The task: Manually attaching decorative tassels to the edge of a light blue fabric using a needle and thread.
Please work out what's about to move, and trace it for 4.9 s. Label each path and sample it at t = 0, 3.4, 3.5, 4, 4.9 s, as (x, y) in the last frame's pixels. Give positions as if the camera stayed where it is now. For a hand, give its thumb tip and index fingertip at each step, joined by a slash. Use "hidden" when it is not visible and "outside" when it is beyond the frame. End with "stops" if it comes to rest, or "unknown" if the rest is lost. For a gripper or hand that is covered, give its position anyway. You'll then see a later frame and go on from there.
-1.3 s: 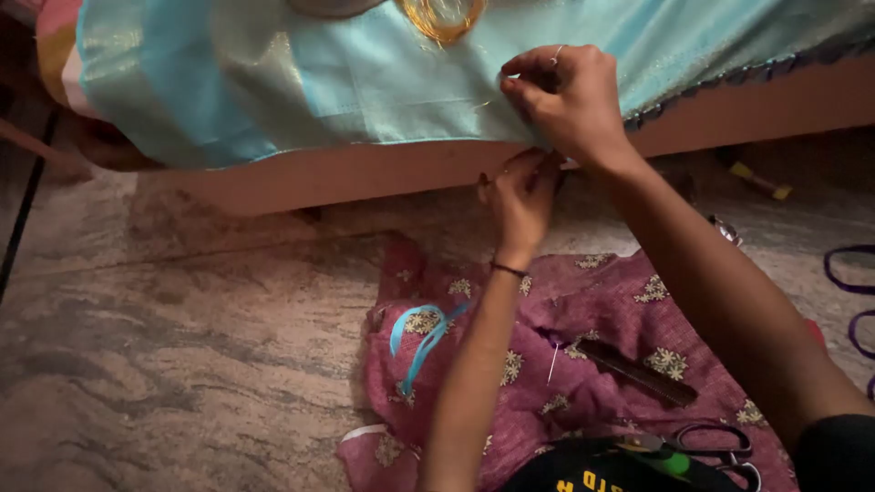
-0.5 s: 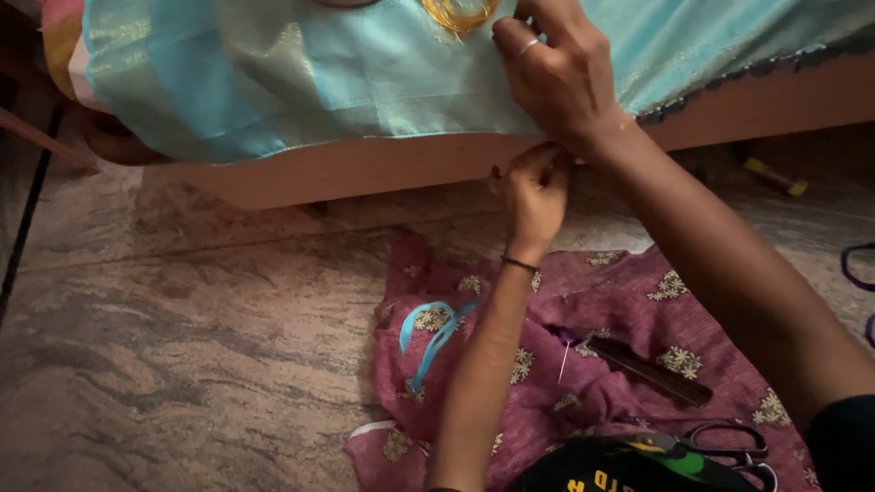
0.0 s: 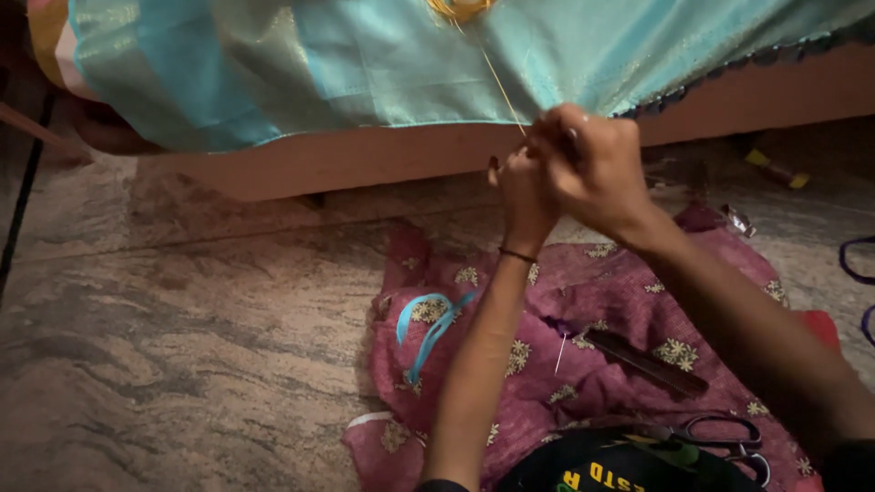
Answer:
light blue fabric with tassels: (410, 66) (438, 93) (442, 93) (434, 88) (397, 77)
strand of gold thread: (506, 96) hidden hidden (578, 173) (570, 161)
left hand: (563, 164)/(553, 155) (566, 158)/(564, 156) (571, 162)/(575, 159) (569, 163)/(577, 163) (575, 164)/(563, 157)
right hand: (542, 134)/(534, 134) (729, 255)/(723, 258) (656, 187)/(650, 186) (596, 157)/(590, 144) (556, 142)/(566, 122)

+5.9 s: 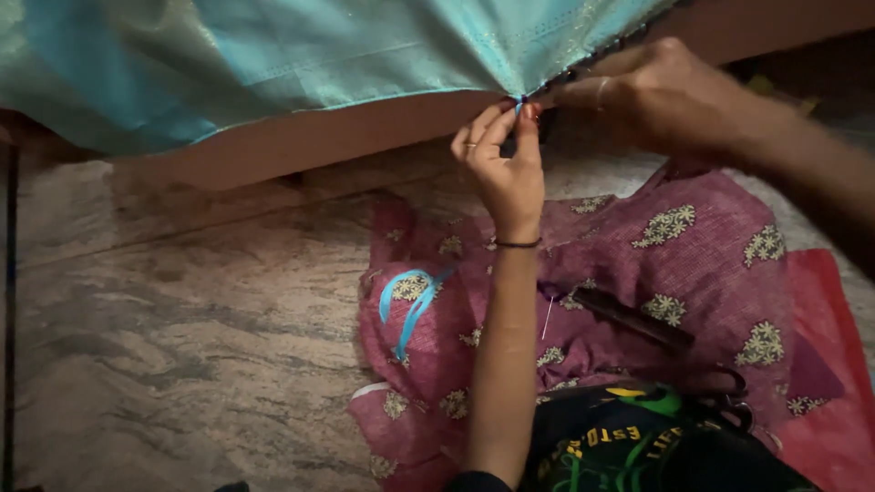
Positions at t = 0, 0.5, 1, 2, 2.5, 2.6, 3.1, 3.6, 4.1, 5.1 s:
light blue fabric with tassels: (349, 55) (342, 50) (357, 49) (352, 50) (340, 71) (339, 71) (353, 51) (369, 52) stops
strand of gold thread: (530, 98) (530, 104) (530, 110) (519, 100) (517, 84) (517, 82) (482, 119) (489, 124) (530, 83) (525, 109)
left hand: (528, 113)/(525, 108) (528, 125)/(514, 113) (523, 115)/(533, 107) (517, 114)/(522, 108) (518, 97)/(512, 93) (522, 101)/(511, 92) (519, 94)/(516, 102) (532, 101)/(527, 107) (517, 108)/(524, 81) (518, 106)/(512, 100)
right hand: (581, 96)/(548, 92) (498, 114)/(492, 99) (547, 111)/(534, 94) (532, 108)/(528, 98) (551, 95)/(543, 89) (529, 103)/(523, 90) (544, 76)/(540, 70) (545, 87)/(540, 90) (540, 85)/(535, 88) (537, 112)/(534, 93)

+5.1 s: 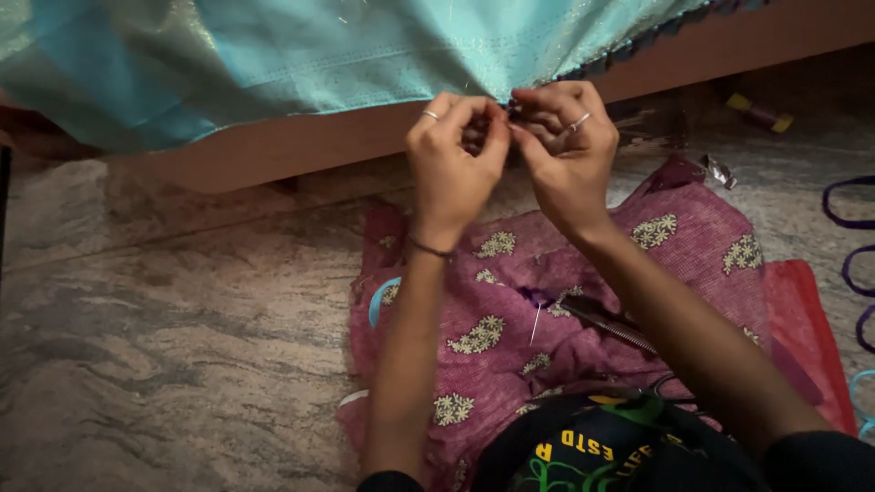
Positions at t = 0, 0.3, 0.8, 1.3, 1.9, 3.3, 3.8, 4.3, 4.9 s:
black-handled scissors: (663, 395) (663, 395) (663, 395) (663, 395) (663, 395) (663, 395) (644, 415) (641, 317) (615, 200)
light blue fabric with tassels: (362, 55) (367, 52) (373, 50) (374, 49) (367, 50) (312, 32) (312, 45) (291, 31) (297, 39)
strand of gold thread: (507, 118) (510, 110) (522, 107) (491, 105) (500, 108) (506, 92) (494, 91) stops
light blue thread bundle with needle: hidden hidden hidden hidden hidden (513, 113) (504, 108) (497, 104) (490, 108)
purple thread bundle with needle: (516, 155) (518, 157) (518, 153) (507, 164) (512, 152) (523, 144) (514, 136) (506, 130) (514, 151)
left hand: (501, 114)/(495, 108) (489, 109)/(491, 109) (512, 113)/(513, 112) (487, 114)/(481, 107) (489, 113)/(488, 112) (499, 101)/(502, 81) (502, 94)/(485, 112) (469, 100)/(474, 101) (477, 106)/(478, 108)
right hand: (519, 121)/(515, 103) (532, 117)/(531, 117) (533, 119)/(532, 118) (510, 108)/(508, 96) (515, 118)/(513, 109) (537, 146)/(546, 134) (650, 417)/(650, 414) (662, 337)/(654, 328) (649, 250)/(644, 260)

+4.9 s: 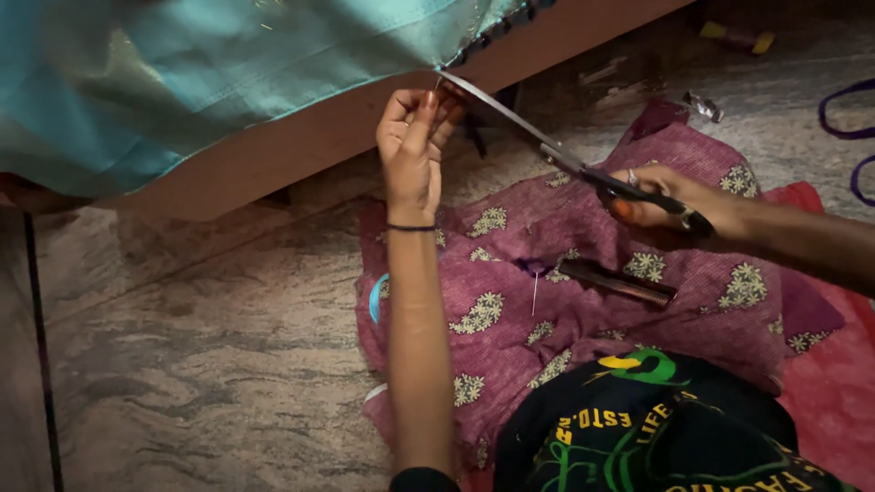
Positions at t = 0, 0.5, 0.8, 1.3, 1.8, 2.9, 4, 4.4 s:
black-handled scissors: (574, 167) (582, 165) (594, 163) (617, 81) (609, 57) (586, 60) (623, 127) (665, 339)
light blue fabric with tassels: (232, 66) (222, 60) (235, 59) (254, 50) (249, 54) (256, 58) (334, 66) (334, 66)
light blue thread bundle with needle: (443, 94) (439, 98) (437, 100) (455, 127) (453, 130) (459, 130) (463, 132) (466, 129)
purple thread bundle with needle: (473, 134) (474, 143) (474, 148) (475, 156) (471, 152) (469, 146) (475, 144) (483, 148)
left hand: (427, 96)/(429, 97) (426, 88)/(430, 90) (417, 74)/(423, 73) (446, 86)/(458, 82) (445, 100)/(463, 99) (451, 102)/(462, 114) (449, 98)/(461, 94) (447, 100)/(463, 94)
right hand: (624, 209)/(624, 219) (608, 205)/(635, 217) (632, 207)/(648, 213) (670, 143)/(689, 113) (679, 118)/(711, 73) (662, 101)/(670, 62) (671, 183)/(685, 169) (706, 373)/(692, 353)

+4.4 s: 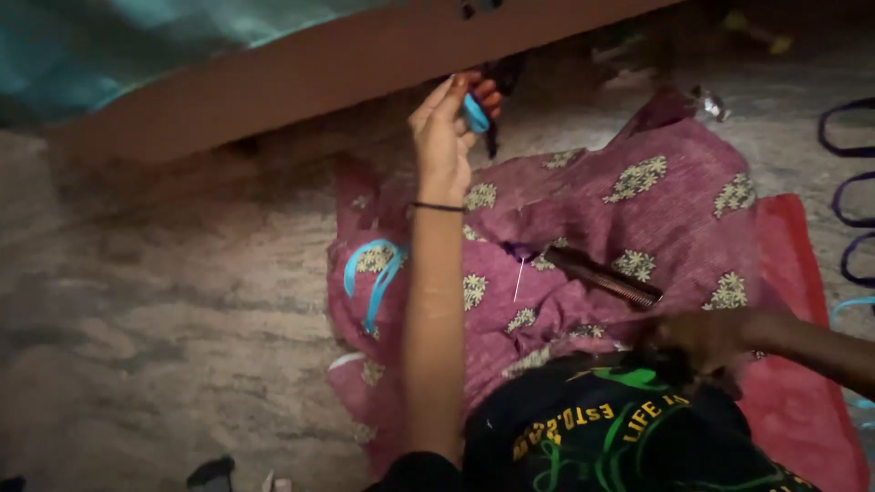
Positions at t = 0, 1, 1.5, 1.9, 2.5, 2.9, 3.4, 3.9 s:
black-handled scissors: (643, 347) (617, 358) (617, 358) (617, 358) (617, 358) (617, 358) (616, 360) (640, 239)
light blue fabric with tassels: (178, 34) (178, 34) (178, 34) (286, 10) outside (294, 6) (275, 13) (235, 20)
light blue thread bundle with needle: (474, 113) (629, 189) (734, 160) (641, 192) stops
purple thread bundle with needle: (491, 137) (658, 183) (727, 170) (662, 191) (666, 187) (667, 234) stops
left hand: (458, 80)/(475, 75) (502, 88)/(489, 84) (446, 92)/(447, 80) (450, 61)/(452, 49) (444, 56)/(446, 46) (425, 57)/(431, 51) (439, 38)/(445, 34) (460, 38)/(458, 29)
right hand: (674, 381)/(663, 361) (656, 217)/(654, 239) (732, 204)/(735, 207) (643, 230)/(657, 223) (604, 234)/(625, 221) (602, 286)/(608, 280) (662, 378)/(636, 357) (666, 269)/(669, 255)

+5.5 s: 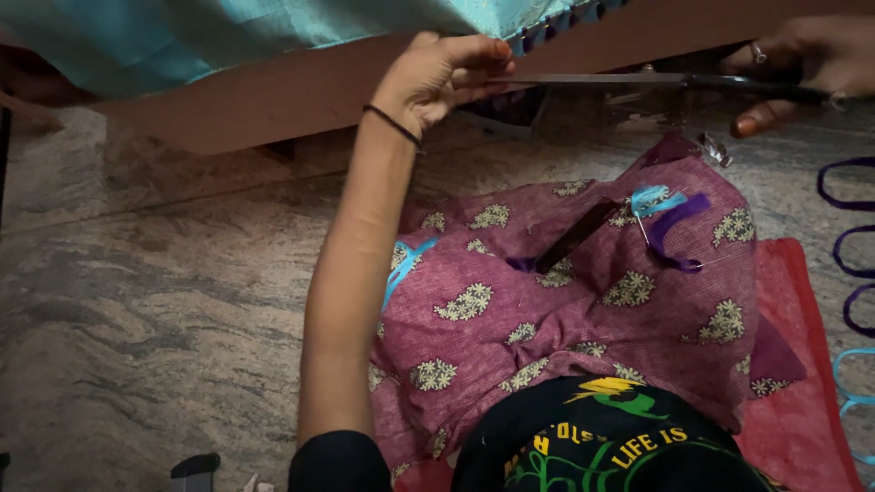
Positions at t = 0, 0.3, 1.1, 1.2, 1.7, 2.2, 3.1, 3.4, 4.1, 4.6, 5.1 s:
black-handled scissors: (677, 81) (678, 71) (626, 264) (597, 309) (559, 373) (573, 385) (567, 370) stops
light blue fabric with tassels: (301, 25) (301, 21) (312, 19) (318, 22) (341, 24) (382, 5) (395, 19) (405, 9) (388, 7) (412, 5) (420, 2)
left hand: (495, 46)/(495, 49) (495, 47)/(499, 51) (472, 56)/(478, 59) (473, 65)/(477, 67) (461, 71)/(462, 68) (454, 75)/(457, 79) (456, 87)/(458, 79) (466, 88)/(466, 82) (477, 66)/(480, 63) (489, 62)/(488, 68) (495, 72)/(497, 71)
right hand: (735, 135)/(723, 94) (733, 119)/(727, 80) (661, 304)/(674, 278) (635, 346)/(655, 318) (597, 414)/(587, 388) (624, 421)/(600, 388) (487, 63)/(488, 68) (498, 74)/(502, 74) (661, 10)/(652, 39) (655, 22)/(644, 37) (663, 28)/(653, 46)

